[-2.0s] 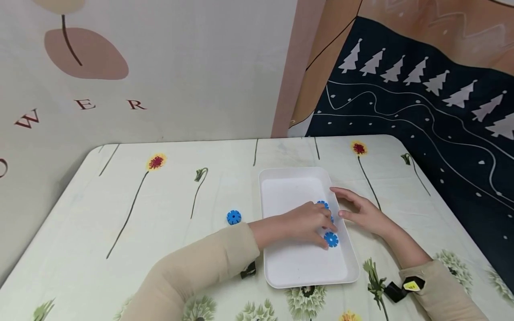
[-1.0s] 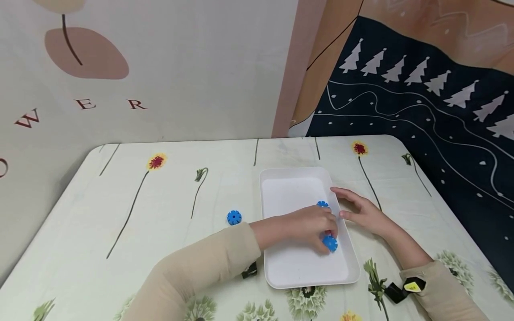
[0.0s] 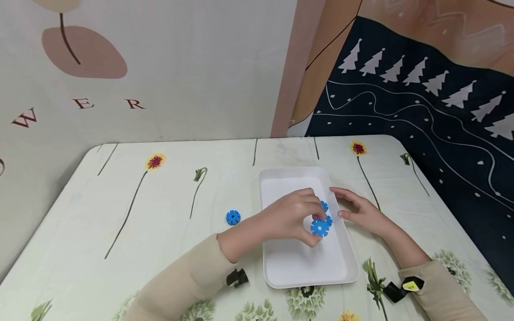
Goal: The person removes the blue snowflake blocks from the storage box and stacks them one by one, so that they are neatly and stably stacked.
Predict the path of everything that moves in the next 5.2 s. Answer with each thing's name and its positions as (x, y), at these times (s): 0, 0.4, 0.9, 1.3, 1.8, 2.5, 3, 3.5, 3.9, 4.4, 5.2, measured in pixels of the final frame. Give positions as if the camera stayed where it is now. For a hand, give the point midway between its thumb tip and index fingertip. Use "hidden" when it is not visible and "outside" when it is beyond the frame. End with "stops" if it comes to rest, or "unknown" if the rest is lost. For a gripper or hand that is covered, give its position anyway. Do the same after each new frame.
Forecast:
blue snowflake block: (320, 227) (304, 223) (277, 216) (255, 213) (239, 214) (231, 214) stops
left hand: (315, 231) (299, 227) (271, 218) (249, 216) (233, 217) (226, 216) (226, 217) (226, 218) (227, 219) (227, 218) (245, 205)

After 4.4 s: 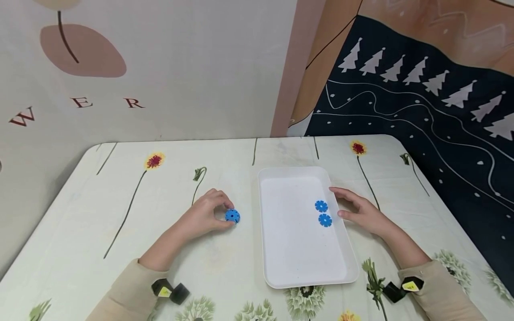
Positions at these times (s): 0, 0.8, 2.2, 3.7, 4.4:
left hand: (226, 218) (245, 205) (316, 227) (319, 227) (315, 217)

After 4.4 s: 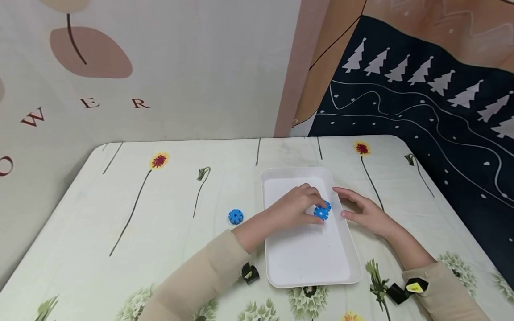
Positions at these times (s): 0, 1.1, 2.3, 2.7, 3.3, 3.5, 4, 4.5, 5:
blue snowflake block: (321, 212) (289, 212) (241, 211) (236, 212) stops
left hand: (318, 217) (285, 215) (237, 215) (232, 215) (231, 216) (231, 217) (231, 218) (231, 218) (232, 211)

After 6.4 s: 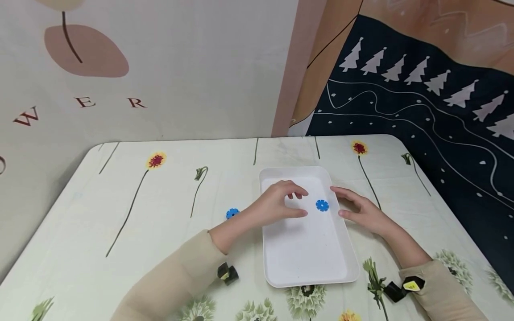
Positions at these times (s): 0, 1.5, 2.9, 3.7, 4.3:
blue snowflake block: (322, 205) (322, 206) (320, 208) (315, 213) (302, 212)
left hand: (300, 205) (317, 210) (315, 210) (310, 215) (296, 215)

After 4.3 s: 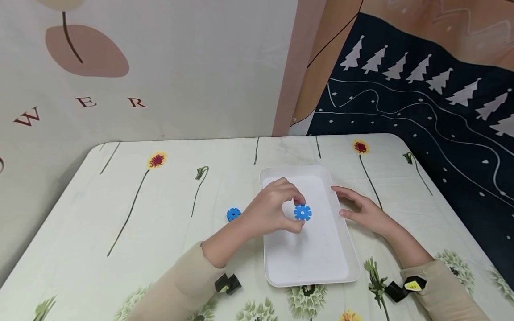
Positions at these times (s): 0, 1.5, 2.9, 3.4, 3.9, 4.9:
blue snowflake block: (302, 212) (234, 207) (234, 213) stops
left hand: (296, 215) (229, 209) (227, 215) stops

